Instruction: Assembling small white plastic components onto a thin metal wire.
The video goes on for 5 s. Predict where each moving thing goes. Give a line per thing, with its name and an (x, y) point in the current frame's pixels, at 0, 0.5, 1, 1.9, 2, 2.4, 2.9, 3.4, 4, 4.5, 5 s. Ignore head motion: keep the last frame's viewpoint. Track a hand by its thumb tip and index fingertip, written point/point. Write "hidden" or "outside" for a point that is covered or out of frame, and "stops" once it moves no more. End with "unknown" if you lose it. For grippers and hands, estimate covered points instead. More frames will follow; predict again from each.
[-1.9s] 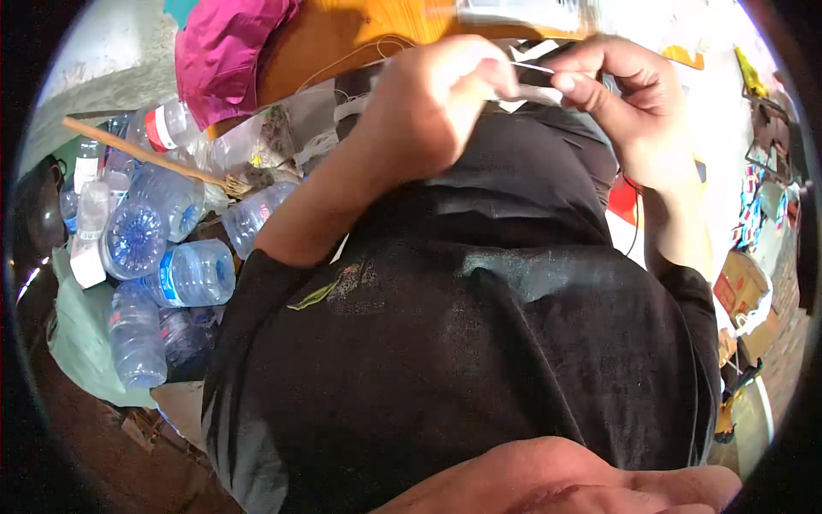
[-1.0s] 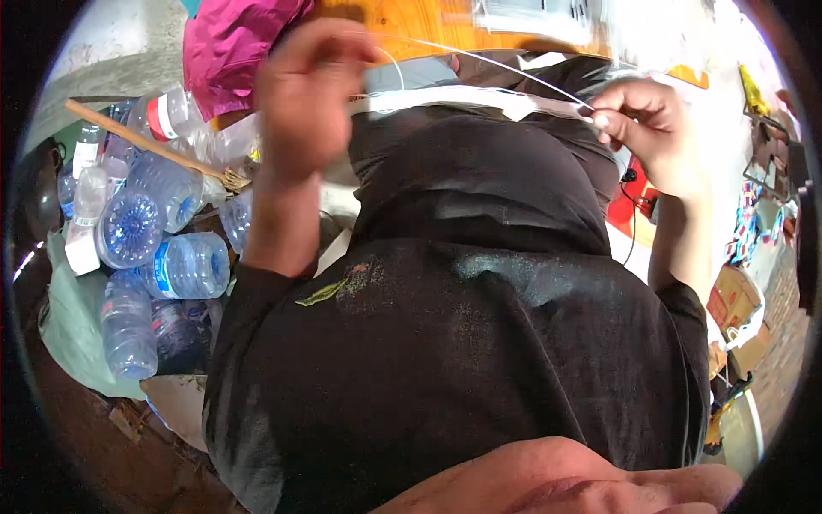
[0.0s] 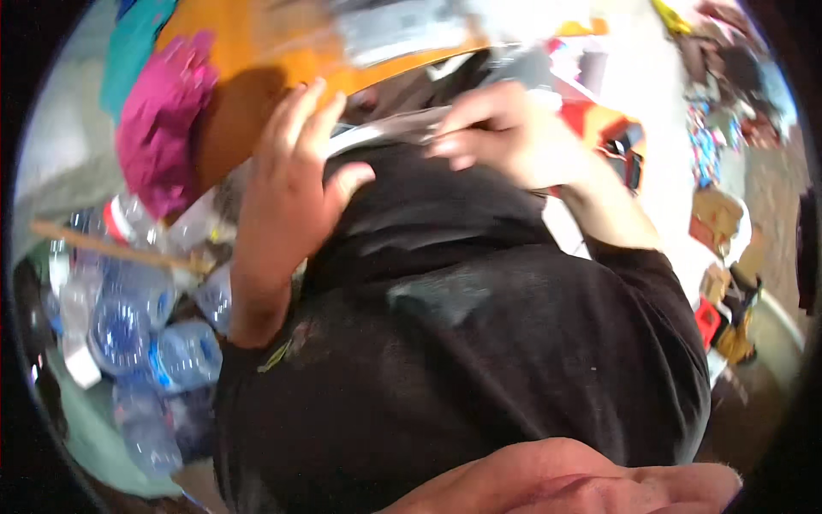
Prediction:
thin white string: (430, 134) (410, 133) (421, 92) (391, 119) (399, 127) (393, 121) (397, 66) (375, 130) (385, 76) (397, 140) (409, 63)
left hand: (354, 166)/(337, 102) (395, 126)/(396, 136) (399, 100)/(409, 100) (373, 113)/(374, 110) (374, 116)/(376, 112) (372, 111)/(365, 111) (368, 121)/(365, 118) (363, 114)/(356, 112) (379, 119)/(368, 119) (369, 118)/(356, 119) (370, 120)/(363, 117)
right hand: (442, 144)/(440, 149) (430, 146)/(420, 157) (460, 92)/(427, 107) (406, 127)/(396, 146) (413, 133)/(400, 152) (408, 132)/(393, 146) (409, 78)/(386, 84) (394, 124)/(382, 131) (404, 82)/(392, 89) (415, 136)/(399, 148) (411, 75)/(381, 78)

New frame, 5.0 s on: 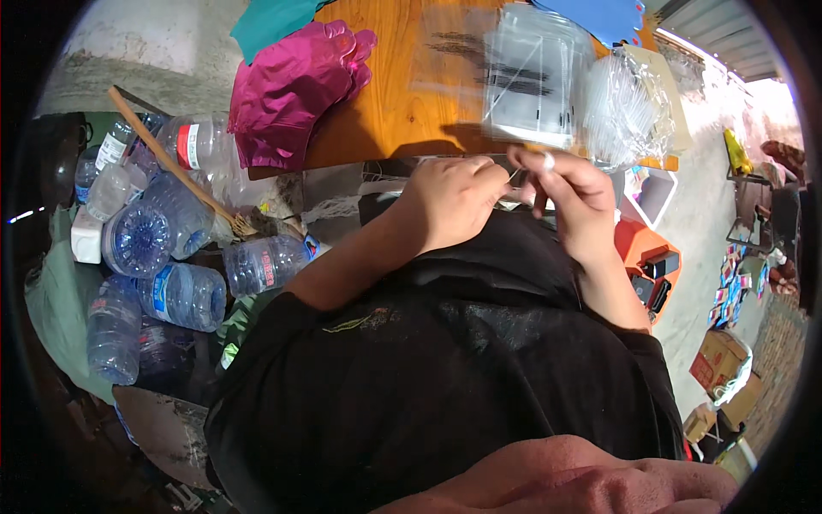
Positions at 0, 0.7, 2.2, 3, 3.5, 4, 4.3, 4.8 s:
thin white string: (546, 162) (554, 154) (543, 153) (543, 147) (502, 208) (538, 216) (503, 214) (548, 183)
right hand: (547, 173)/(528, 165) (551, 172)/(537, 164) (545, 176)/(531, 171) (542, 169)/(530, 162) (529, 197)/(516, 192) (537, 219)/(519, 215) (518, 216)/(501, 219) (546, 193)/(525, 191)

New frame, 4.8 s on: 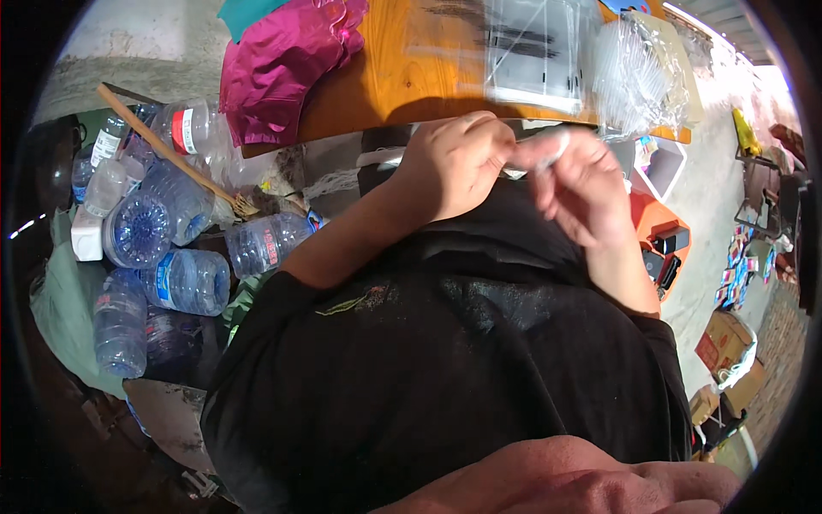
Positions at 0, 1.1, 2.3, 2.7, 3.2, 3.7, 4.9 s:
thin white string: (557, 146) (517, 183) (514, 124) (535, 136) (525, 133) (522, 162) hidden
left hand: (510, 147)/(502, 144) (505, 134)/(500, 139) (504, 132)/(503, 145) (498, 127)/(498, 135) (494, 114)/(495, 106) (506, 167)/(510, 157) (474, 96)/(473, 80)
right hand: (556, 156)/(533, 154) (520, 182)/(503, 186) (518, 137)/(510, 133) (543, 140)/(519, 144) (529, 136)/(510, 137) (539, 133)/(516, 158) (574, 176)/(579, 174)

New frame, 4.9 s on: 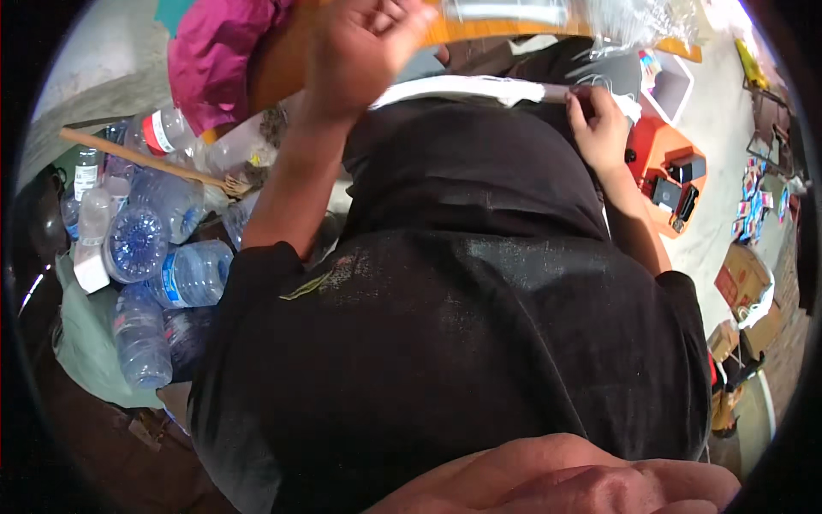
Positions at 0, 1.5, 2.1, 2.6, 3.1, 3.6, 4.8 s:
thin white string: hidden (518, 85) (466, 80) (492, 95) (495, 82) (448, 67) (439, 58)
left hand: (423, 13)/outside (479, 79)/(481, 75) (413, 74)/(415, 63) (470, 99)/(473, 82) (457, 84)/(465, 93) (362, 82)/(331, 29) (333, 64)/(336, 52)
right hand: (573, 96)/(579, 93) (548, 100)/(553, 85) (535, 104)/(538, 94) (510, 99)/(510, 89) (520, 89)/(522, 78) (550, 87)/(551, 78) (553, 98)/(558, 94)

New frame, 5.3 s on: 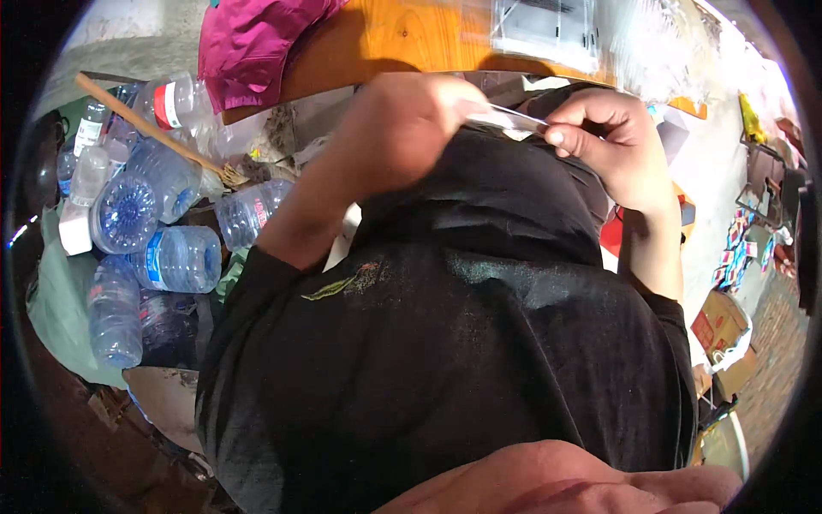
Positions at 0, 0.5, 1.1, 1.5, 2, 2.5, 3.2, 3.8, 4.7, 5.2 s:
thin white string: (516, 114) (514, 127) (540, 107) (552, 90) (553, 95) (556, 82) (576, 98) (548, 102) (562, 112) (539, 118)
left hand: (469, 110)/(476, 104) (536, 141)/(548, 93) (495, 78)/(510, 18) (541, 105)/(542, 95) (550, 112)/(562, 95) (505, 46)/(508, 61) (523, 123)/(523, 122) (532, 120)/(531, 111) (525, 116)/(523, 112) (518, 104)/(513, 101)
right hand: (550, 136)/(554, 139) (530, 122)/(524, 125) (568, 116)/(551, 126) (574, 86)/(551, 97) (581, 97)/(557, 103) (589, 111)/(560, 103) (635, 97)/(616, 71) (582, 117)/(558, 108) (591, 124)/(567, 123) (560, 131)/(541, 141)

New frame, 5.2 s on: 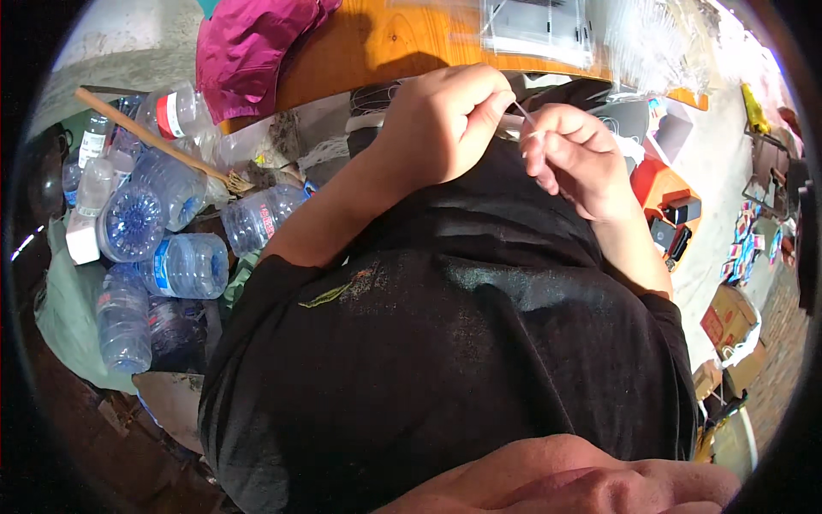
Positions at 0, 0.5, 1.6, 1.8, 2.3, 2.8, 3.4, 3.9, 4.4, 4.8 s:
thin white string: (527, 117) (551, 119) (545, 117) (523, 115) (553, 121) (532, 77) (585, 99) (590, 68) (580, 84) (588, 99)
left hand: (505, 103)/(500, 100) (502, 105)/(500, 102) (504, 99)/(498, 97) (507, 105)/(502, 99) (515, 109)/(504, 103) (519, 112)/(508, 106) (518, 109)/(513, 106) (514, 105)/(506, 105) (513, 125)/(512, 118) (517, 129)/(509, 120)
right hand: (548, 129)/(530, 141) (554, 132)/(532, 131) (542, 128)/(524, 133) (532, 108)/(527, 111) (550, 123)/(533, 121) (545, 98)/(530, 97) (588, 110)/(562, 108) (601, 82)/(576, 66) (580, 93)/(562, 87) (584, 109)/(563, 101)

